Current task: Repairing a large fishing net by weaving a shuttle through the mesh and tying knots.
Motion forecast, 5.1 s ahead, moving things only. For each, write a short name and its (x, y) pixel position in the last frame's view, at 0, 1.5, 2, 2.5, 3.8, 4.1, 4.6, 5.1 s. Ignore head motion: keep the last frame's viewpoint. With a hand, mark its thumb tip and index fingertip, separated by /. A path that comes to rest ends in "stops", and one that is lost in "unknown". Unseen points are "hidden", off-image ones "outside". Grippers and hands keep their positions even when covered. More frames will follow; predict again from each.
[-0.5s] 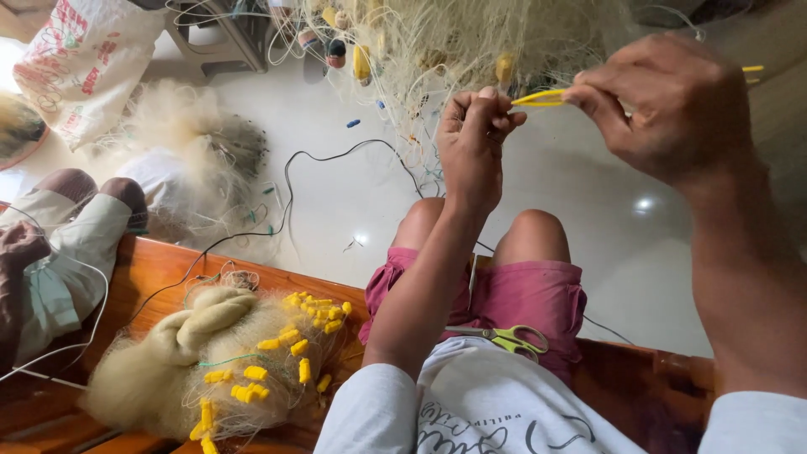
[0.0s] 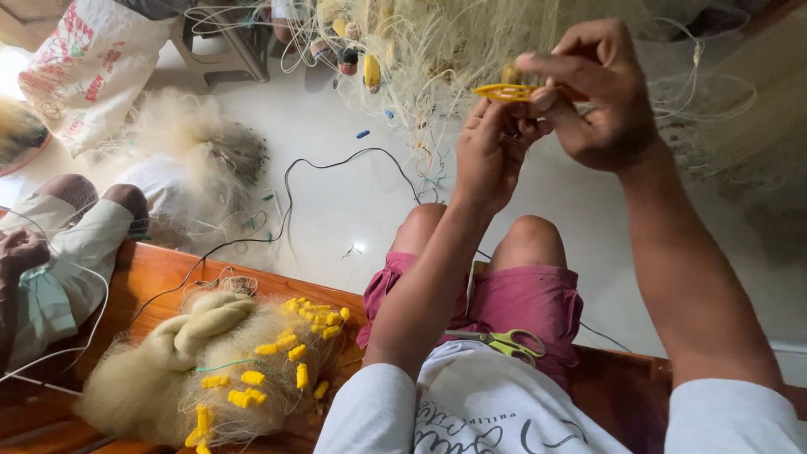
yellow netting shuttle: (536, 93) (709, 256) (581, 228) (604, 177) (709, 229) (634, 268) (597, 199) (515, 167)
large pale fishing net with floats: (467, 48) (470, 60) (481, 53) (473, 38) (462, 28) (458, 38) (448, 44) (475, 34)
left hand: (505, 100)/(516, 96) (523, 125)/(511, 127) (514, 120)/(495, 132) (467, 118)/(470, 121) (509, 117)/(510, 123) (513, 127)/(499, 137) (529, 145)/(518, 142) (506, 131)/(533, 131)
right hand: (539, 88)/(525, 71) (735, 277)/(711, 247) (590, 244)/(559, 229) (561, 181)/(555, 179) (746, 256)/(729, 203) (633, 283)/(611, 258) (595, 212)/(584, 193) (553, 208)/(602, 165)

